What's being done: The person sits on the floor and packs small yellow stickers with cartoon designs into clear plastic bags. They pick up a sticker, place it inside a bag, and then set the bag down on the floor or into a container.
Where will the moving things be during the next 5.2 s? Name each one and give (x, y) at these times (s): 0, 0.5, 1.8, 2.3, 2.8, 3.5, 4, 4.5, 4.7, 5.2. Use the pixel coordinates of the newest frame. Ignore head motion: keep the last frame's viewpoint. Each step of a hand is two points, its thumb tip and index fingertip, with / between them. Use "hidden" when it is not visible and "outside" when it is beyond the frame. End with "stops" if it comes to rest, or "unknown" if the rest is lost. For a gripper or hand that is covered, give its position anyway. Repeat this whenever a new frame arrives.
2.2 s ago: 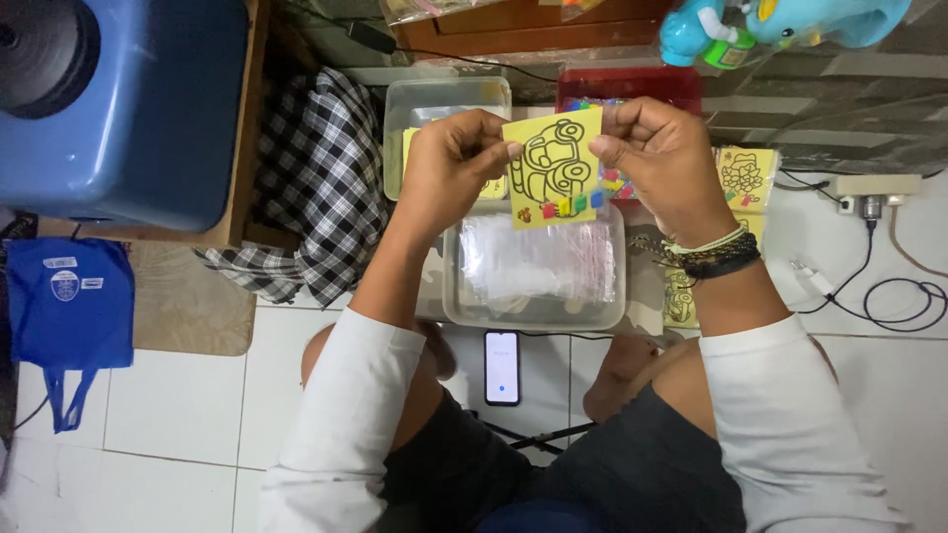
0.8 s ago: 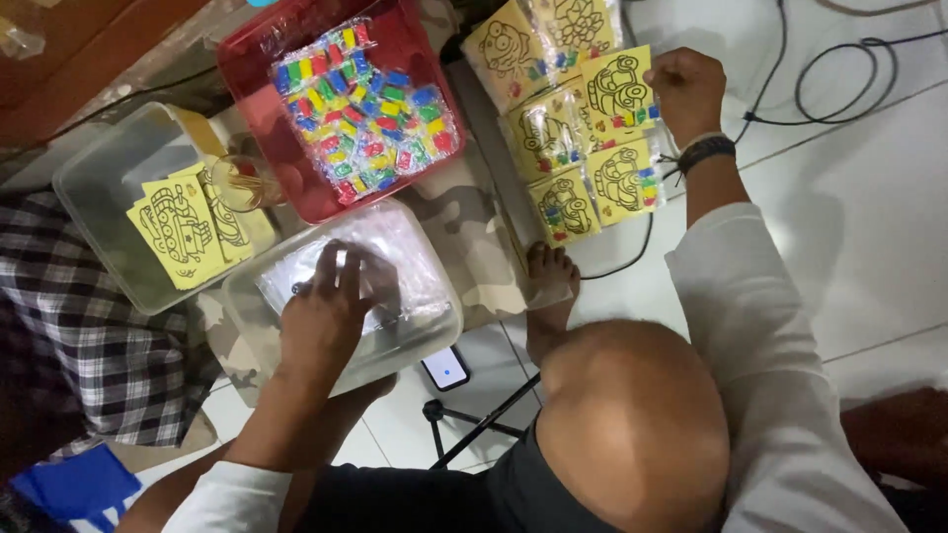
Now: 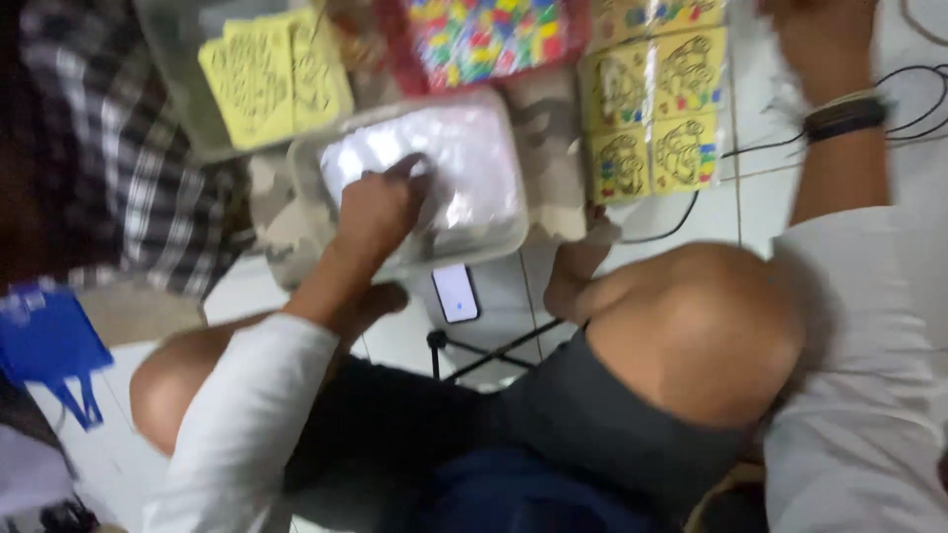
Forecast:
clear plastic bag: hidden (326, 206) (331, 152) (340, 160) (378, 209) outside outside (221, 132) (260, 104) (321, 149)
yellow tank sticker: (252, 84) (252, 84) (252, 84) (252, 84) (252, 84) (252, 84) (281, 105) outside outside (329, 29)
left hand: (417, 191)/(420, 166) (307, 178)/(319, 157) (310, 143)/(306, 130) (343, 214)/(280, 135) (374, 244)/(377, 210) (38, 172)/(13, 155) (8, 178)/outside (232, 178)/(216, 172) (292, 184)/(280, 172) (315, 175)/(308, 159)

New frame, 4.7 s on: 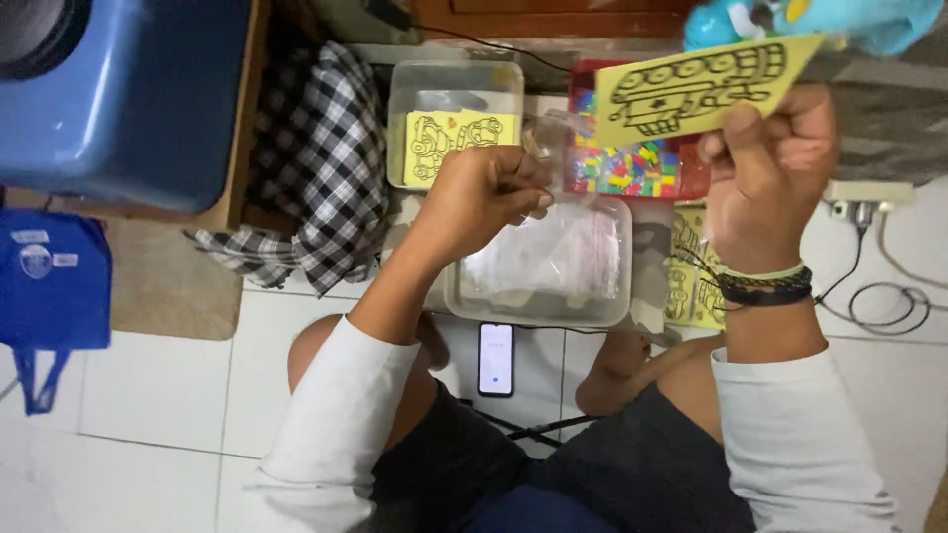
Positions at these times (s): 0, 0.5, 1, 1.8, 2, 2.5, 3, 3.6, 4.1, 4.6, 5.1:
clear plastic bag: (554, 148) (573, 187) (556, 139) (563, 154) (564, 159) (492, 105) (450, 70) (411, 69) (417, 66) (490, 69) (576, 143)
yellow tank sticker: (699, 89) (654, 119) (612, 151) (547, 217) (556, 211) (475, 136) (411, 126) (352, 134) (354, 133) (447, 132) (546, 169)
left hand: (541, 203)/(540, 193) (561, 202)/(560, 190) (559, 203)/(559, 196) (561, 198)/(561, 184) (562, 206)/(558, 183) (469, 136)/(472, 112) (429, 124)/(424, 92) (399, 126)/(395, 100) (400, 121)/(396, 97) (461, 134)/(461, 114) (520, 179)/(535, 155)
right hand: (737, 112)/(764, 108) (687, 133)/(713, 102) (652, 144)/(666, 111) (579, 198)/(579, 182) (590, 175)/(588, 168) (665, 124)/(665, 121) (541, 140)/(543, 135) (535, 139)/(551, 122) (540, 130)/(546, 125) (621, 114)/(627, 110) (602, 171)/(606, 171)

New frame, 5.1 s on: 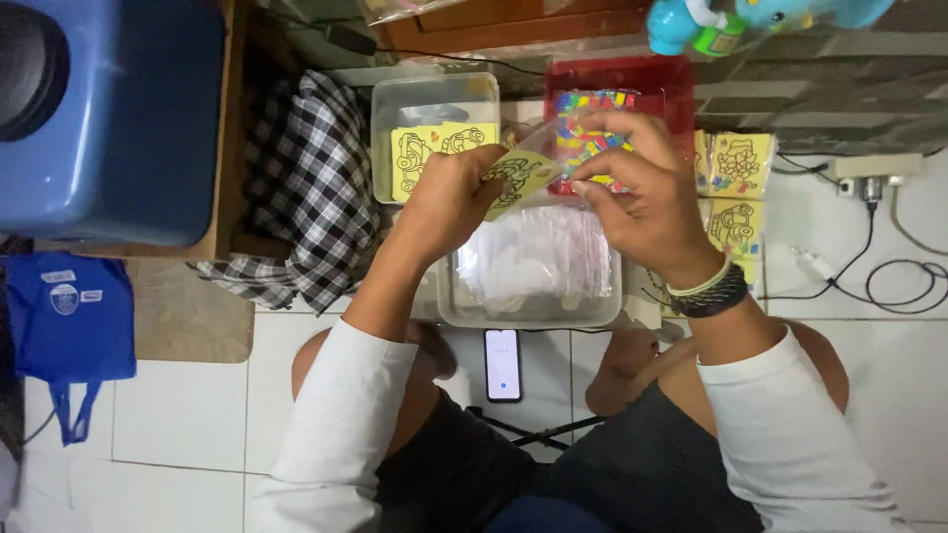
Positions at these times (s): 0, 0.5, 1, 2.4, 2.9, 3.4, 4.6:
clear plastic bag: (545, 151) (552, 162) (549, 172) (489, 124) (505, 104) (536, 121) (526, 143)
yellow tank sticker: (515, 179) (514, 189) (516, 196) (461, 159) (489, 157) (509, 164) (505, 166)
thin wooden stick: (583, 142) (591, 146) (600, 151) hidden hidden hidden hidden
strip of multicolored packets: hidden hidden hidden hidden (647, 90) (578, 157) (565, 132)
left hand: (497, 189)/(510, 165) (500, 196)/(510, 175) (500, 210)/(512, 187) (451, 169)/(446, 152) (482, 155)/(484, 142) (500, 170)/(500, 161) (499, 175)/(507, 145)
right hand: (569, 178)/(572, 178) (576, 185)/(570, 181) (606, 141)/(616, 134) (643, 131)/(636, 131) (684, 86)/(679, 74) (601, 160)/(591, 159) (592, 127)/(595, 125)

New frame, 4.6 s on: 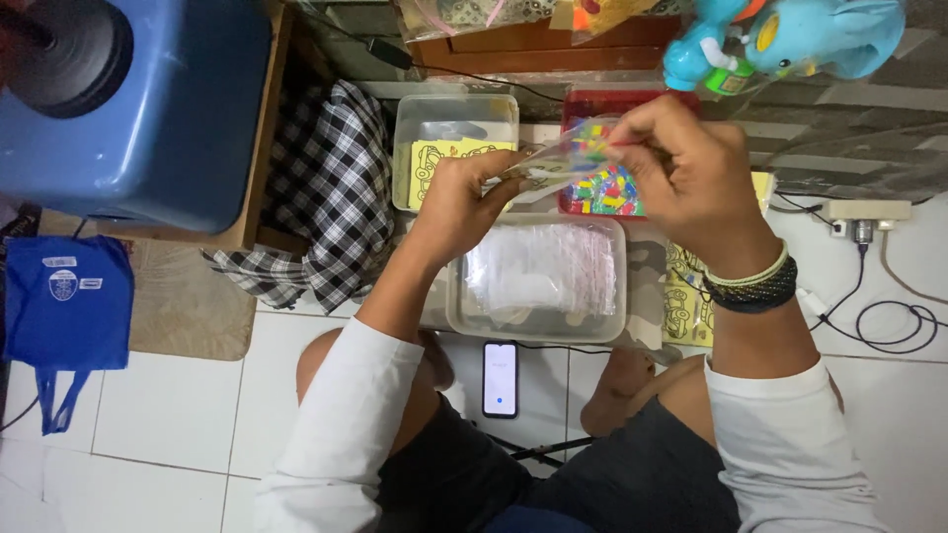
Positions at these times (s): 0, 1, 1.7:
yellow tank sticker: (527, 178) (541, 199) (542, 182)
strip of multicolored packets: (590, 148) (574, 195) (565, 194)
left hand: (521, 186)/(531, 159) (541, 203)/(544, 192) (534, 185)/(530, 179)
right hand: (615, 145)/(619, 143) (609, 153)/(603, 134) (676, 103)/(729, 102)

